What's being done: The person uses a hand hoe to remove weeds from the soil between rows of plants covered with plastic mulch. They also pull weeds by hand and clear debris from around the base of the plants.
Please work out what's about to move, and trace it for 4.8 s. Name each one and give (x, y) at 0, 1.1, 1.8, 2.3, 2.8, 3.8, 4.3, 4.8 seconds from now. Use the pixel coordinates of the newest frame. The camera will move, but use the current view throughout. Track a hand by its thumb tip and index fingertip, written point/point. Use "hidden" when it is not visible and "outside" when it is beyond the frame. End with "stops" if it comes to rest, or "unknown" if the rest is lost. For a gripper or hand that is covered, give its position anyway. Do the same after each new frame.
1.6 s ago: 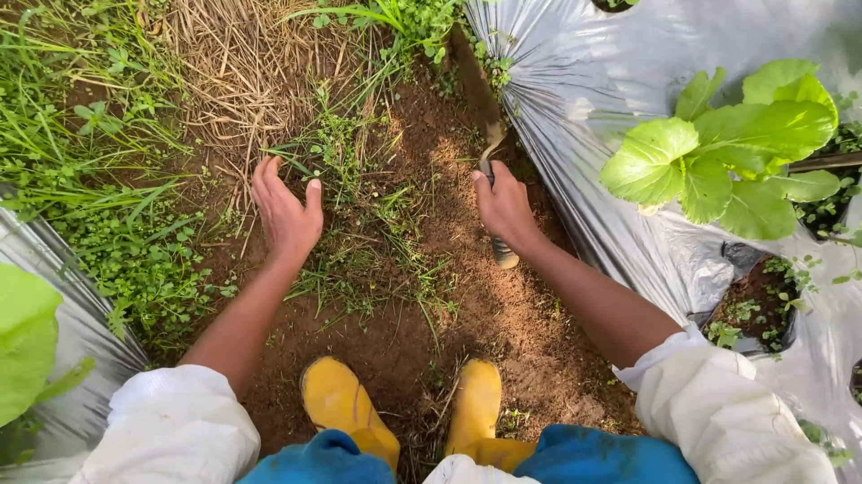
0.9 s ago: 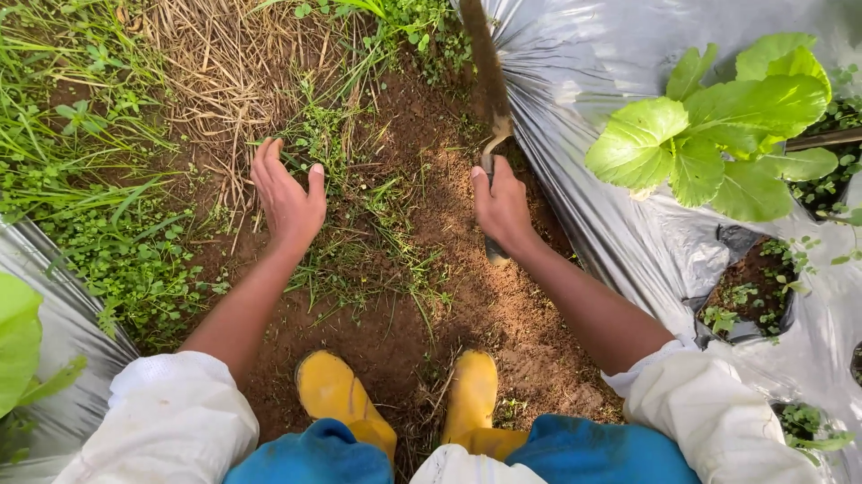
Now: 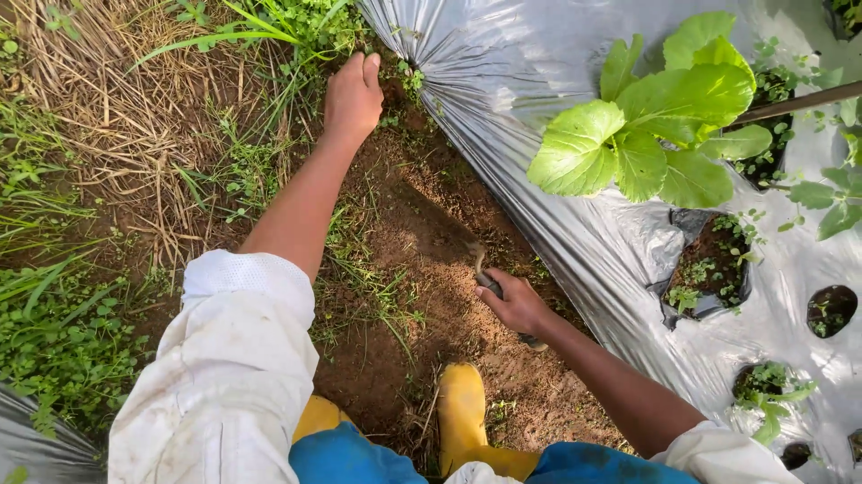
hand hoe with flat metal blade: (461, 238) (467, 239) (472, 241) (473, 241) (475, 244) (477, 251) (483, 229) (420, 163)
small leafy weed sprig: (409, 81) (407, 75) (414, 84) (415, 129) (409, 125) (428, 137) (359, 156) hidden
left hand: (371, 55)/(374, 82) (404, 85)/(395, 76) (412, 98)/(408, 79) (411, 125)/(412, 120) (405, 121)/(404, 117) (427, 134)/(428, 139) (349, 158)/(348, 147) (286, 267)/(275, 239)
right hand: (479, 290)/(479, 291) (488, 294)/(488, 297) (490, 296)/(491, 298) (492, 297)/(491, 296) (492, 300)/(494, 300) (494, 311)/(495, 305) (487, 292)/(490, 276) (420, 226)/(423, 213)

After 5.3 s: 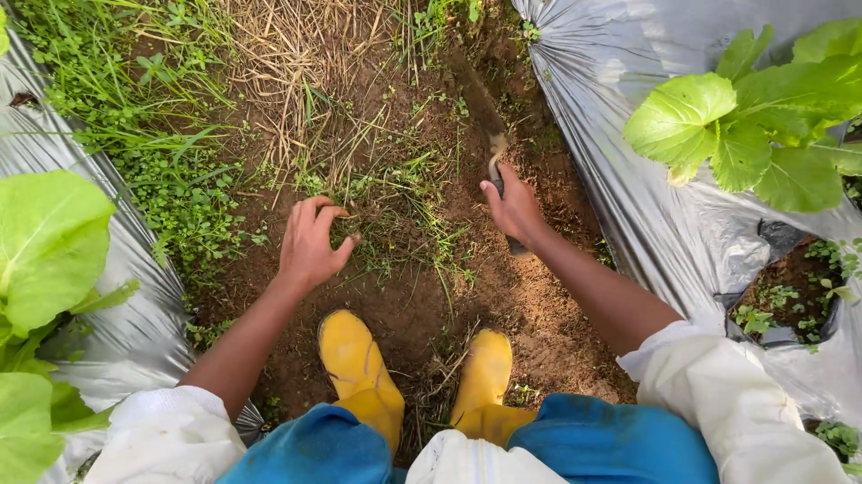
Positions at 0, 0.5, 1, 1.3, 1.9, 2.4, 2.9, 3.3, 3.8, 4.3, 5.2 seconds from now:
hand hoe with flat metal blade: (492, 126) (477, 154) (482, 123) (442, 167) (427, 87) (367, 66) (354, 68) (371, 37) (327, 20) (314, 89) (393, 64)
bunch of dry straw: (303, 65) (303, 65) (303, 65) (303, 65) (303, 65) (271, 89) (281, 95) (282, 129) (277, 152) (297, 187) (315, 212)
left hand: (348, 239)/(343, 215) (366, 247)/(328, 187) (364, 258)/(336, 199) (313, 250)/(279, 207) (279, 341)/(265, 321) (271, 385)/(267, 369) (268, 371)/(258, 361) (270, 374)/(263, 364) (266, 396)/(264, 392) (272, 430)/(264, 426) (255, 413)/(255, 408)
right hand: (481, 189)/(489, 176) (488, 213)/(492, 202) (496, 172)/(491, 166) (477, 201)/(473, 204) (449, 123)/(455, 144) (404, 99)/(413, 119) (395, 91)/(404, 100) (403, 71)/(413, 91) (357, 48)/(371, 74) (356, 106)/(380, 123) (425, 97)/(439, 119)

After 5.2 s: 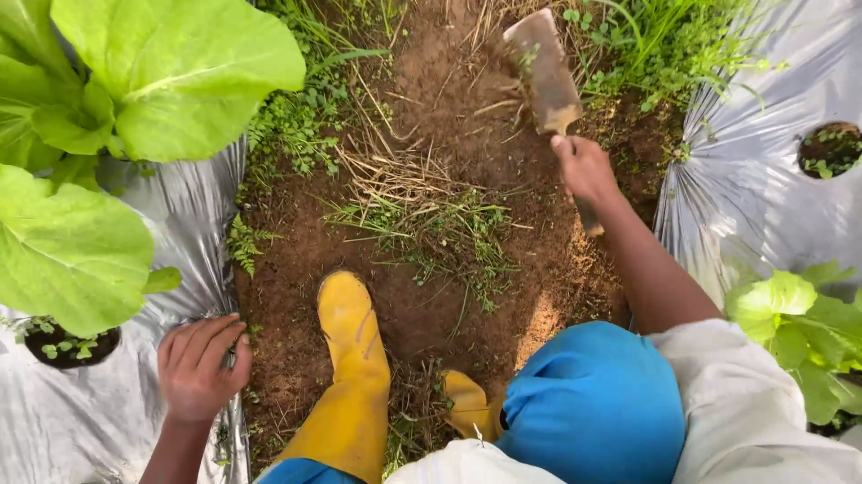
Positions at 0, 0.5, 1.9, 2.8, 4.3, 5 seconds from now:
hand hoe with flat metal blade: (552, 97) (589, 114) (451, 181) (438, 221) (513, 9) (452, 3)
left hand: (241, 332)/(243, 328) (254, 312)/(254, 306) (398, 226)/(361, 196) (398, 213)/(370, 231) (311, 259)/(321, 246) (258, 282)/(261, 272)
right hand: (559, 141)/(558, 167) (581, 160)/(574, 177) (486, 228)/(485, 248) (475, 270)/(484, 282) (525, 53)/(530, 75) (469, 42)/(472, 68)

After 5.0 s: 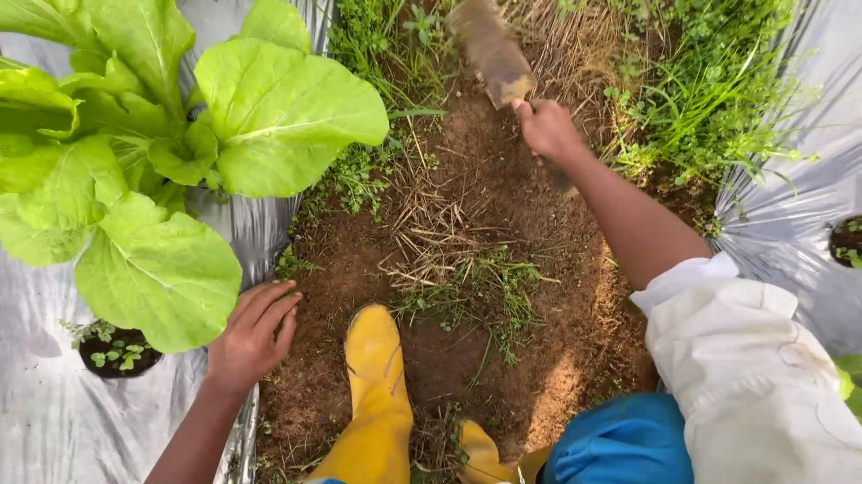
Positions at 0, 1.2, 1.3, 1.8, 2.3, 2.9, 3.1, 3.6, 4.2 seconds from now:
hand hoe with flat metal blade: (504, 73) (453, 131) (480, 108) (446, 137) (478, 127) (484, 136) (495, 118) (433, 143) (425, 142)
right hand: (517, 107)/(515, 129) (481, 157)/(491, 180) (479, 144)/(484, 168) (475, 167)/(487, 184) (498, 166)/(507, 184) (506, 176)/(513, 189) (502, 156)/(509, 178) (462, 169)/(471, 182) (447, 171)/(466, 186)

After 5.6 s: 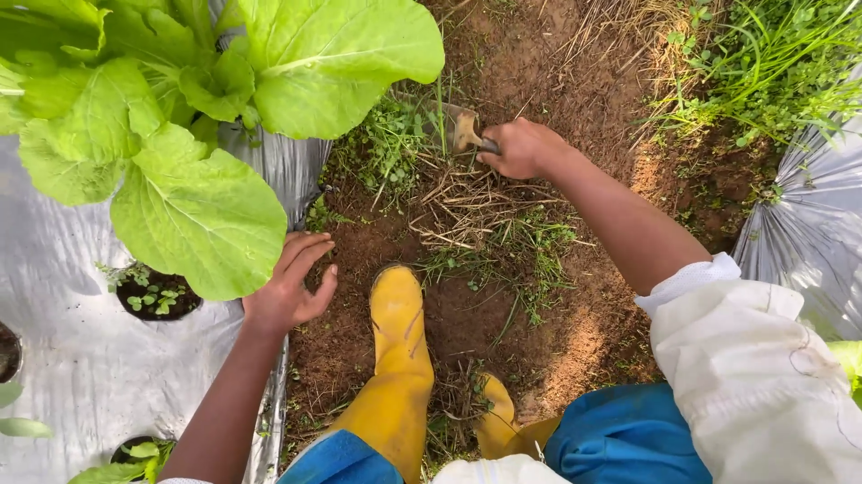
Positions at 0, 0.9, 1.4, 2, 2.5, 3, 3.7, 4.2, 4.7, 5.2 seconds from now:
hand hoe with flat metal blade: (451, 128) (484, 120) (503, 141) (581, 115) (466, 40) (339, 140) (342, 147) (388, 156) (406, 175) (428, 189)
pile of pulled green weeds: (512, 253) (512, 253) (512, 253) (512, 253) (512, 253) (512, 253) (512, 253) (512, 253) (512, 253) (532, 254)
bunch of dry straw: (467, 208) (467, 208) (467, 208) (467, 208) (467, 208) (467, 208) (467, 208) (467, 208) (485, 226) (499, 230)
clump of leafy green weeds: (392, 141) (392, 141) (392, 141) (392, 141) (392, 141) (392, 141) (395, 152) (424, 154) (453, 171) (483, 189)
left hand: (334, 266)/(337, 247) (334, 261)/(333, 242) (331, 262)/(331, 245) (268, 314)/(268, 293) (358, 173)/(354, 120) (275, 127)/(243, 35) (266, 126)/(239, 46) (267, 122)/(238, 41) (269, 118)/(241, 35) (285, 85)/(291, 50)
right hand: (485, 156)/(499, 163) (530, 160)/(542, 170) (542, 193)/(546, 197) (591, 180)/(605, 195) (484, 100)/(478, 123) (345, 191)/(334, 203) (351, 191)/(346, 214) (382, 203)/(370, 219) (403, 216)/(391, 238) (421, 226)/(405, 245)

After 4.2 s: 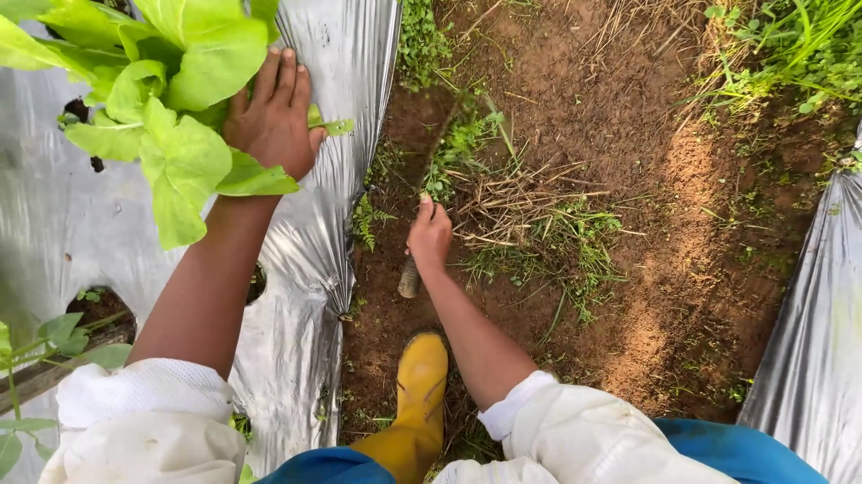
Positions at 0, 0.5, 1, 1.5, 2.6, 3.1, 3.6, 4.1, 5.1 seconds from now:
hand hoe with flat metal blade: (432, 159) (449, 174) (470, 186) (483, 218) (621, 214) (571, 242) (589, 249) (584, 243) (572, 271)
pile of pulled green weeds: (559, 249) (559, 249) (581, 246) (579, 254) (561, 247) (550, 266) (550, 274) (546, 285) (559, 330)
bunch of dry straw: (512, 206) (526, 213) (540, 215) (555, 226) (550, 224) (527, 254) (517, 268) (518, 277) (528, 358)
clump of leafy green weeds: (461, 145) (486, 153) (511, 163) (526, 192) (520, 173) (499, 207) (499, 211) (496, 231) (525, 292)
left hand: (325, 131)/(300, 64) (326, 128)/(303, 59) (341, 104)/(345, 72) (349, 131)/(363, 81) (530, 210)/(530, 171) (506, 251)/(501, 214) (505, 254)/(502, 210) (499, 279)/(496, 238) (535, 334)/(554, 288)
right hand: (428, 203)/(417, 218) (447, 213)/(437, 235) (465, 221)/(450, 241) (479, 238)/(459, 251) (590, 272)/(595, 262) (581, 291)/(579, 284) (601, 314)/(603, 310) (589, 312)/(590, 313) (588, 321)/(593, 325)

